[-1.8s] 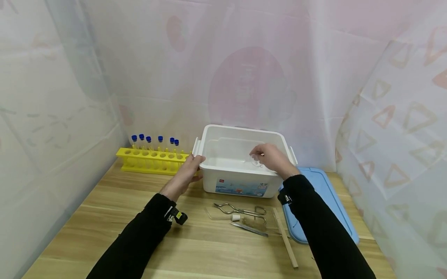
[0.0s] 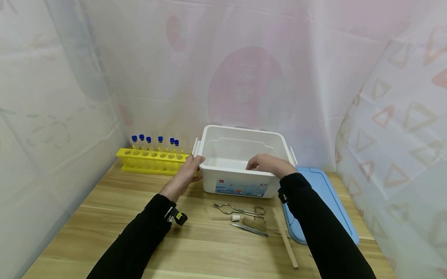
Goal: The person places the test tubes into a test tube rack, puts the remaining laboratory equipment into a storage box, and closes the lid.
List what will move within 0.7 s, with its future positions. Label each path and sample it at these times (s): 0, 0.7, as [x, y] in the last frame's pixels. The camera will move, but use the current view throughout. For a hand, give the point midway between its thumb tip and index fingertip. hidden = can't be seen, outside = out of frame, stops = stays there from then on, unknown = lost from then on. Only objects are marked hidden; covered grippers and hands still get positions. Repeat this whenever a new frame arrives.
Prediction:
right hand: [242, 170] [242, 157]

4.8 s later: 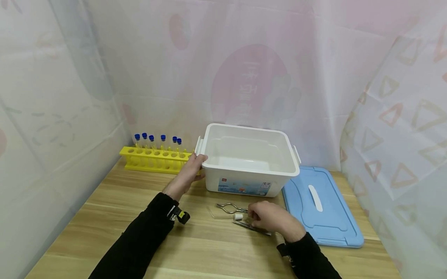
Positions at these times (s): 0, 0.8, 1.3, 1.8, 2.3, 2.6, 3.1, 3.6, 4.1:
test tube brush with wire handle: hidden [260, 218] [258, 200] [263, 188] [270, 181] [272, 170] [271, 155] [262, 154] [253, 157]
right hand: [245, 222] [244, 207] [247, 195] [255, 182] [266, 169] [271, 159] [269, 144] [256, 144] [245, 147]

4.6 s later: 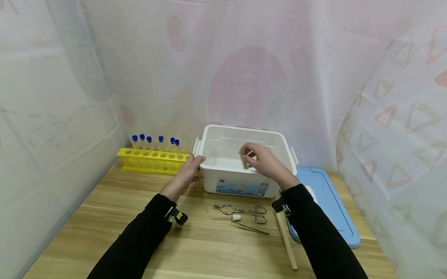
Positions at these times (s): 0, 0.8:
right hand: [234, 156] [229, 164]

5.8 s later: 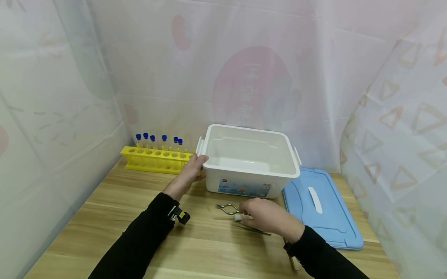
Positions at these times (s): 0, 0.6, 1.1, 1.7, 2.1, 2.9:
metal tweezers: [253, 229] hidden hidden [241, 224] [242, 211] [248, 178]
right hand: [235, 219] [241, 229] [239, 229] [237, 223] [238, 209] [245, 181]

